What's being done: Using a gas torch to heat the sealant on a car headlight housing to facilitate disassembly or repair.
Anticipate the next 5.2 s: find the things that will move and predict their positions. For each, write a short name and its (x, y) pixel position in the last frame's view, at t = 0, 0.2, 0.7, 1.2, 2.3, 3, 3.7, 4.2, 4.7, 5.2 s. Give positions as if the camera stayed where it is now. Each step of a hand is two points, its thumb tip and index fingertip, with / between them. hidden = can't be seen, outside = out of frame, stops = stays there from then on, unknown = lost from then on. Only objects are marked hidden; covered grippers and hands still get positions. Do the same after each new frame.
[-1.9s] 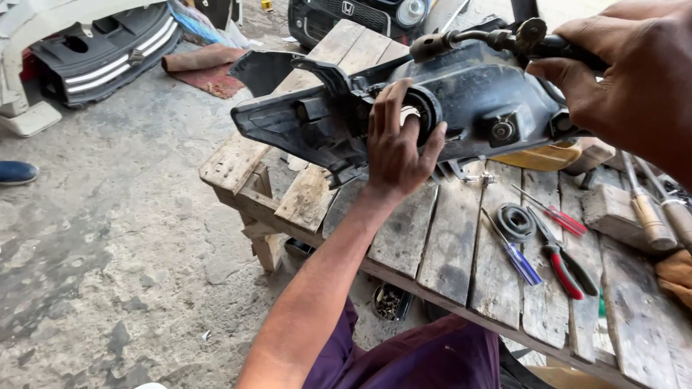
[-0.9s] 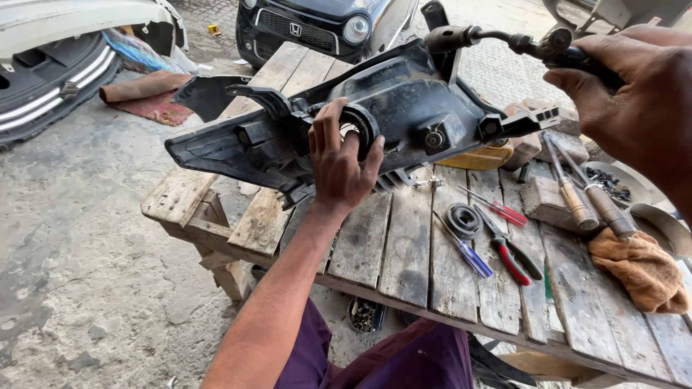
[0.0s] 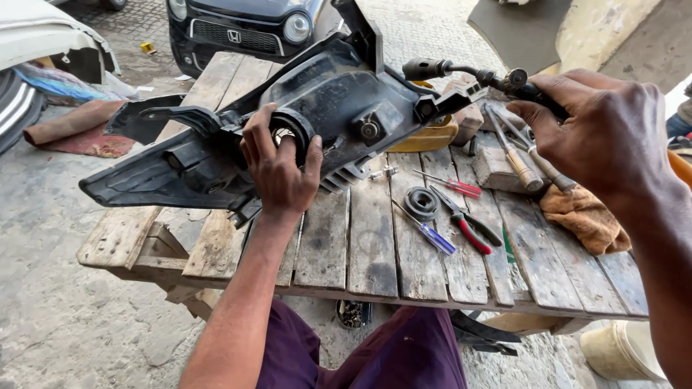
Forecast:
gas torch with orange hose: (512, 84) (524, 101) (547, 147) (535, 176) (448, 213) (405, 230) (349, 249) (380, 236) (438, 217) (485, 196)
left hand: (316, 138)/(301, 139) (319, 138)/(302, 139) (325, 136)/(307, 141) (327, 135)/(309, 144) (317, 137)/(299, 143) (316, 139)/(291, 145) stops
right hand: (511, 105)/(524, 81) (523, 121)/(534, 97) (548, 165)/(562, 149) (537, 193)/(551, 177) (457, 225)/(462, 208) (412, 241)/(418, 221) (357, 259)/(362, 234) (387, 248)/(390, 225) (446, 228)/(453, 213) (488, 211)/(502, 190)

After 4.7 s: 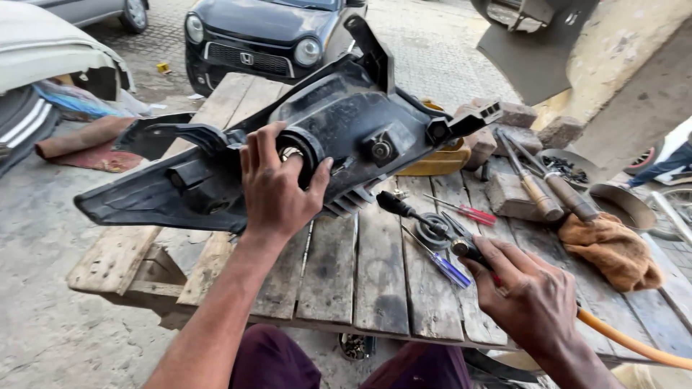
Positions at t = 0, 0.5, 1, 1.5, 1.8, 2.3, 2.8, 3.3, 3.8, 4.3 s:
black car headlight housing: (297, 149) (295, 152) (294, 152) (298, 154) (299, 155) (300, 157) (294, 156) (292, 157) (285, 153) (274, 145)
gas torch with orange hose: (458, 244) (511, 223) (572, 198) (589, 148) (552, 125) (510, 99) (468, 61) (370, 74) (293, 97) (236, 127)
left hand: (329, 160)/(301, 164) (329, 161)/(302, 167) (328, 161)/(304, 167) (330, 163)/(304, 169) (330, 165)/(306, 169) (328, 167)/(306, 171) (320, 169)/(302, 172) (314, 171)/(298, 175) (308, 171)/(292, 173) (305, 170)/(289, 167)
right hand: (468, 257)/(476, 241) (515, 239)/(529, 217) (585, 217)/(595, 191) (589, 165)/(599, 139) (554, 145)/(566, 113) (514, 117)/(517, 93) (467, 75)/(469, 62) (378, 90)/(388, 80) (305, 116)/(309, 92) (260, 142)/(261, 118)

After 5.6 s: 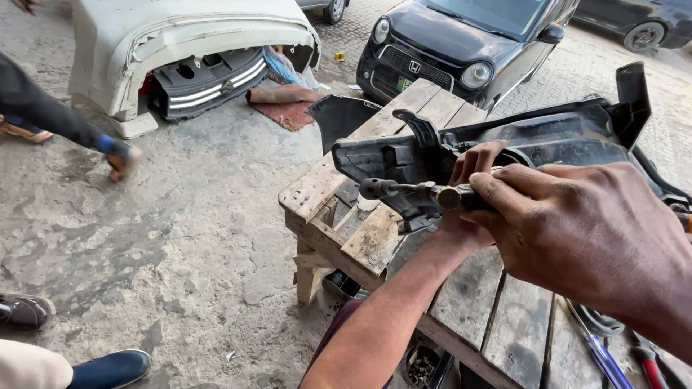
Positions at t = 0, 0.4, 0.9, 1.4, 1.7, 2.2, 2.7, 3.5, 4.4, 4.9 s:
black car headlight housing: (503, 153) (501, 158) (507, 161) (510, 160) (516, 148) (506, 162) (518, 172) (529, 177) (540, 181) (542, 184)
gas torch with orange hose: (449, 196) (457, 208) (466, 221) (461, 209) (463, 187) (514, 154) (566, 130) outside outside outside
left hand: (521, 185)/(504, 144) (501, 175)/(501, 146) (538, 185)/(506, 180) (513, 179)/(507, 168) (530, 182)/(508, 144) (538, 197)/(516, 179) (548, 194)/(515, 191) (558, 199)/(519, 195) (568, 212)/(516, 200) (570, 211)/(519, 199)
right hand: (496, 209)/(479, 185) (504, 224)/(505, 215) (513, 235)/(495, 200) (508, 231)/(493, 195) (500, 218)/(488, 172) (533, 178)/(542, 142) (586, 164)/(595, 122) outside outside outside

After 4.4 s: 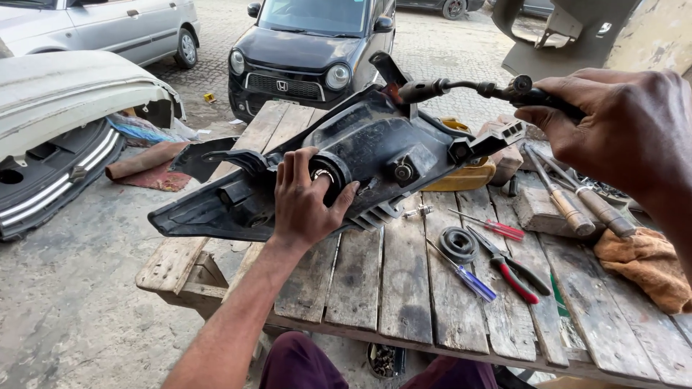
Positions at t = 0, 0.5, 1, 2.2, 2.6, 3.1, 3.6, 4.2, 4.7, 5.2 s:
black car headlight housing: (330, 168) (334, 169) (334, 168) (350, 168) (348, 168) (347, 168) stops
gas torch with orange hose: (519, 91) (563, 135) (572, 154) (589, 223) (565, 232) (526, 248) (493, 256) (465, 267) (443, 271) (417, 273)
left hand: (355, 185)/(325, 190) (359, 183)/(328, 187) (361, 182)/(332, 184) (370, 179)/(343, 180) (370, 177)/(343, 178) (369, 176)/(343, 177) (367, 176)/(340, 177) (363, 177)/(333, 181) (357, 176)/(327, 186) (359, 185)/(323, 191)
right hand: (521, 112)/(531, 91) (564, 157)/(573, 133) (580, 177)/(587, 152) (585, 238)/(601, 220) (565, 243)/(577, 230) (531, 259)/(539, 244) (502, 267)/(506, 251) (470, 278)/(478, 259) (449, 280)/(456, 262) (421, 280)/(428, 262)

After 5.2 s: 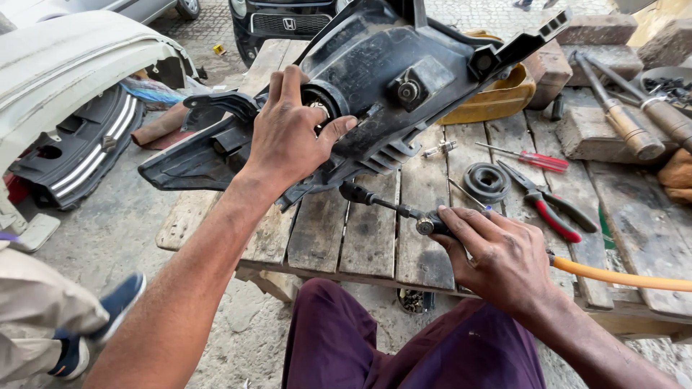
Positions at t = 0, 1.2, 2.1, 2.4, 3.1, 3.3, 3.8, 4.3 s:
black car headlight housing: (333, 104) (341, 113) (331, 113) (328, 112) (319, 113) (319, 110) (315, 115) (308, 115)
gas torch with orange hose: (426, 224) (327, 248) (409, 222) (448, 210) (548, 170) (595, 149) (687, 115) outside
right hand: (432, 231)/(439, 210) (337, 255)/(340, 229) (417, 230)/(422, 210) (455, 217)/(460, 198) (554, 175)/(563, 154) (597, 165)/(612, 135) (690, 133)/outside outside

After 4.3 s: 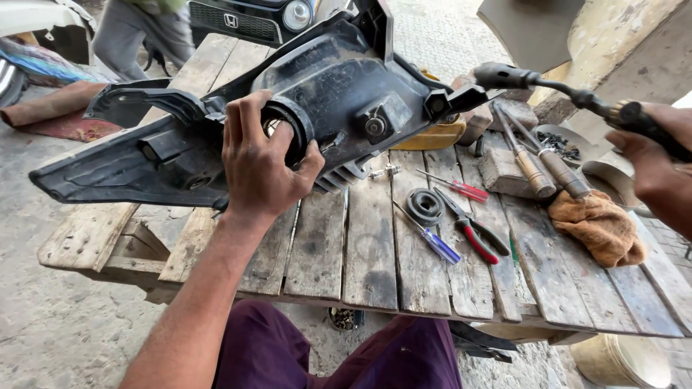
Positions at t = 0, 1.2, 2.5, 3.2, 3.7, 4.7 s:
black car headlight housing: (277, 125) (279, 123) (265, 122) (252, 126) (246, 131) (235, 113)
gas torch with orange hose: (625, 113) (517, 34) (264, 18) (210, 62) (169, 87) (83, 184)
left hand: (313, 141)/(287, 141) (313, 141)/(289, 136) (290, 141)/(277, 139) (281, 145)/(266, 139) (277, 147)/(264, 142) (275, 146)/(264, 129)
right hand: (620, 131)/(626, 110) (518, 51)/(535, 23) (279, 45)/(294, 21) (234, 89)/(240, 49) (201, 108)/(196, 71) (133, 191)/(89, 143)

